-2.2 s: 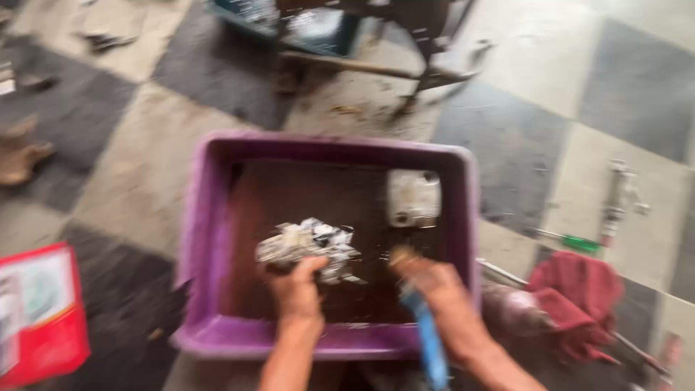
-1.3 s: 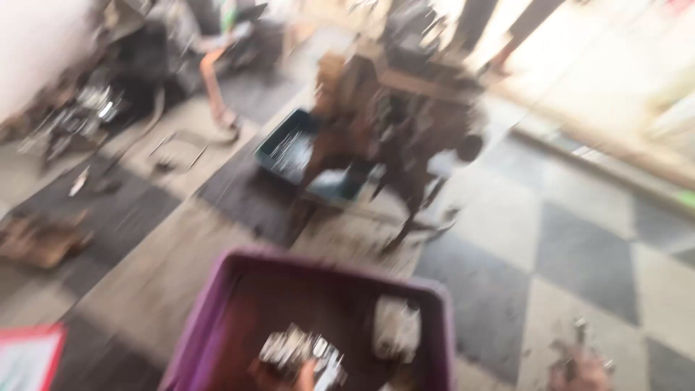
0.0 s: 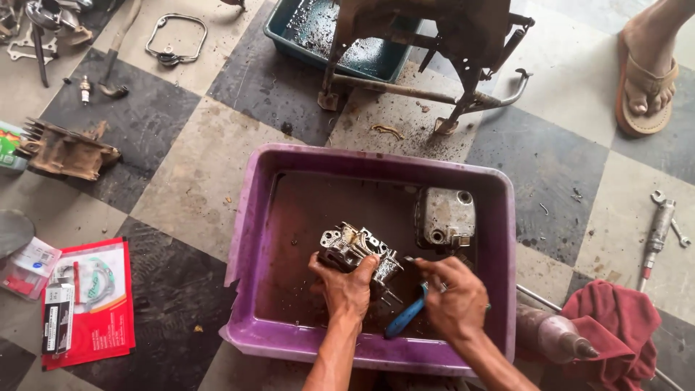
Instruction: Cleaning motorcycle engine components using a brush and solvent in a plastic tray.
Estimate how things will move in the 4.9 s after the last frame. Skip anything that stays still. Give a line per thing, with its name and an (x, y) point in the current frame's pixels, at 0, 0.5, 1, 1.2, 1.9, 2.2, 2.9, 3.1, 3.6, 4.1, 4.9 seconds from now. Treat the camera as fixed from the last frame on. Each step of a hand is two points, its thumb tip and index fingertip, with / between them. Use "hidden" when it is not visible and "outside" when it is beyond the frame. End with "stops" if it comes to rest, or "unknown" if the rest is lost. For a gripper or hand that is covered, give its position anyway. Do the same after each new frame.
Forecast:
metal engine cylinder head: (359, 255) (354, 257) (353, 260) (353, 263) (353, 269) stops
green-handled screwdriver: (440, 278) (422, 290) (422, 287) (428, 291) (432, 299) (427, 303) (433, 297) (430, 296) (433, 293) (428, 302) (430, 287)
left hand: (376, 260)/(319, 252) (371, 261)/(314, 256) (372, 263)/(315, 259) (371, 265)/(315, 261) (370, 269)/(319, 267) (369, 269)/(318, 268) (366, 271)/(315, 271) (366, 270)/(316, 271) (366, 272)/(318, 274) stops
right hand: (427, 270)/(420, 265) (403, 283)/(390, 280) (410, 280)/(397, 268) (411, 286)/(399, 276) (410, 289)/(402, 278) (403, 299)/(390, 290) (411, 291)/(400, 285) (408, 293)/(395, 286) (407, 283)/(406, 286) (398, 292)/(394, 297) (408, 278)/(403, 277)

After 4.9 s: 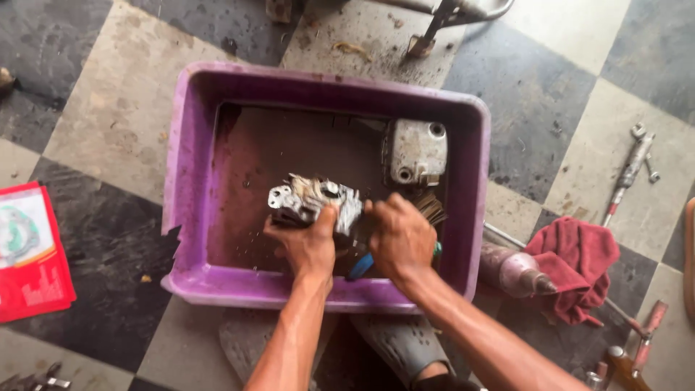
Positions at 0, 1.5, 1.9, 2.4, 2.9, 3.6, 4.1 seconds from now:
green-handled screwdriver: (400, 225) (386, 241) (389, 237) (393, 231) (399, 222) (427, 207) (379, 226)
left hand: (335, 209)/(283, 213) (327, 205)/(282, 223) (328, 203)/(285, 220) (325, 202)/(277, 221) (331, 203)/(287, 220) (335, 175)/(266, 160) (354, 202)/(319, 185)
right hand: (377, 213)/(371, 211) (374, 237)/(358, 227) (381, 230)/(362, 221) (373, 225)/(358, 220) (382, 210)/(377, 212) (417, 210)/(410, 197) (372, 229)/(351, 218)

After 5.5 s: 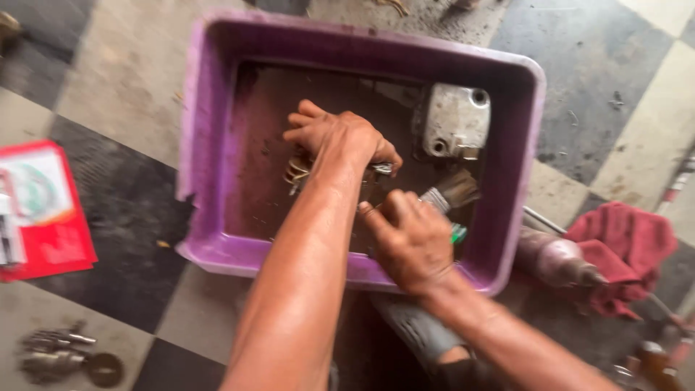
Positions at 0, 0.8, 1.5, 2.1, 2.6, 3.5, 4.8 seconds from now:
metal engine cylinder head: (331, 172) (340, 182) (347, 192) (350, 193) (363, 192) (360, 181) (364, 171)
green-handled screwdriver: (413, 219) (443, 197) (435, 214) (428, 211) (455, 209) (462, 187) (441, 211)
left hand: (397, 170)/(347, 147) (398, 188)/(344, 172) (400, 193)/(344, 177) (382, 131)/(359, 158) (378, 239)/(373, 163) (355, 220)/(358, 142) (375, 210)/(350, 135)
right hand: (378, 221)/(361, 206) (403, 183)/(406, 189) (400, 215)/(379, 207) (410, 210)/(395, 202) (432, 214)/(413, 204) (446, 206)/(410, 192) (411, 197)/(395, 189)

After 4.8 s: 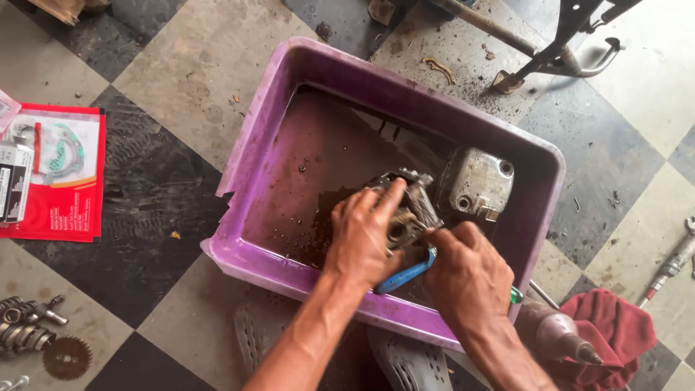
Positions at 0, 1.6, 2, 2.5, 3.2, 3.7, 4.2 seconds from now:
metal engine cylinder head: (400, 213) (383, 205) (404, 212) (399, 213) (402, 219) (403, 214) (400, 214)
blue-handled paintbrush: (426, 263) (426, 263) (426, 263) (426, 263) (426, 263) (426, 263) (443, 267)
green-handled screwdriver: (469, 261) hidden (591, 301) (610, 306) (671, 277) outside (654, 239)
left hand: (401, 250)/(396, 179) (386, 208)/(384, 179) (416, 253)/(397, 180) (415, 254)/(396, 180) (409, 261)/(400, 187) (409, 261)/(398, 186) (391, 246)/(386, 182)
right hand: (443, 244)/(428, 234) (438, 254)/(432, 237) (451, 260)/(445, 241) (448, 259)/(441, 242) (531, 235)/(509, 220) (561, 280)/(526, 247) (454, 281)/(430, 247)

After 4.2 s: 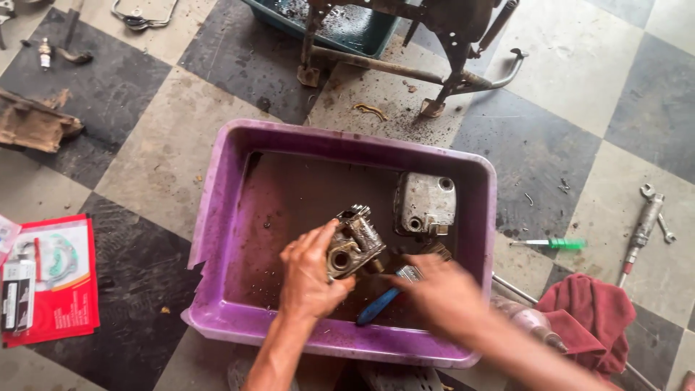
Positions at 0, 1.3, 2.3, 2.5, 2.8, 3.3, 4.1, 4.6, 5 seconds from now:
metal engine cylinder head: (350, 244) (322, 252) (313, 259) (314, 260) (308, 259) (305, 262) (312, 280) (309, 288) (316, 283)
blue-handled paintbrush: (400, 285) (367, 322) (432, 301) (366, 324) (393, 320) (384, 291) (415, 265) (383, 302) (398, 298)
left hand: (349, 276)/(331, 219) (311, 271)/(312, 219) (301, 273)/(298, 225) (294, 279)/(296, 230) (290, 276)/(293, 232) (287, 281)/(289, 234) (313, 303)/(290, 260) (315, 313)/(288, 273) (312, 317)/(290, 270)
right hand: (425, 296)/(398, 269) (361, 300)/(362, 278) (423, 293)/(415, 273) (372, 302)/(362, 291) (380, 281)/(378, 280) (381, 291)/(369, 278) (387, 257)/(391, 240) (379, 298)/(368, 284) (410, 297)/(407, 272)

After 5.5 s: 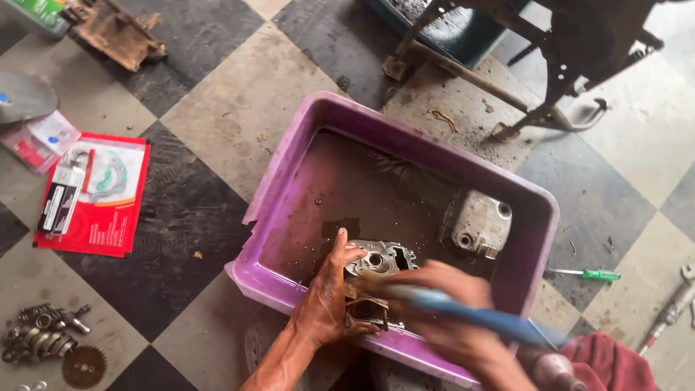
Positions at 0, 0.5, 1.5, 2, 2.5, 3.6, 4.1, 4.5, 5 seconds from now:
metal engine cylinder head: (375, 282) (378, 287) (377, 288) (381, 288) (380, 290) (378, 287) (375, 276) (370, 274) (362, 274)
blue-handled paintbrush: (434, 302) (451, 319) (427, 234) (437, 239) (467, 232) (481, 305) (478, 317) (491, 297) (460, 290)
left hand: (376, 333)/(337, 234) (377, 327)/(346, 241) (378, 328)/(333, 244) (385, 342)/(337, 242) (379, 349)/(342, 244) (363, 328)/(367, 268) (364, 318)/(362, 258) stops
right hand: (412, 296)/(408, 271) (424, 313)/(423, 291) (407, 252)/(401, 238) (393, 261)/(389, 241) (439, 244)/(438, 228) (453, 285)/(458, 274) (453, 311)/(458, 289) (468, 292)/(471, 268) (454, 290)/(453, 258)

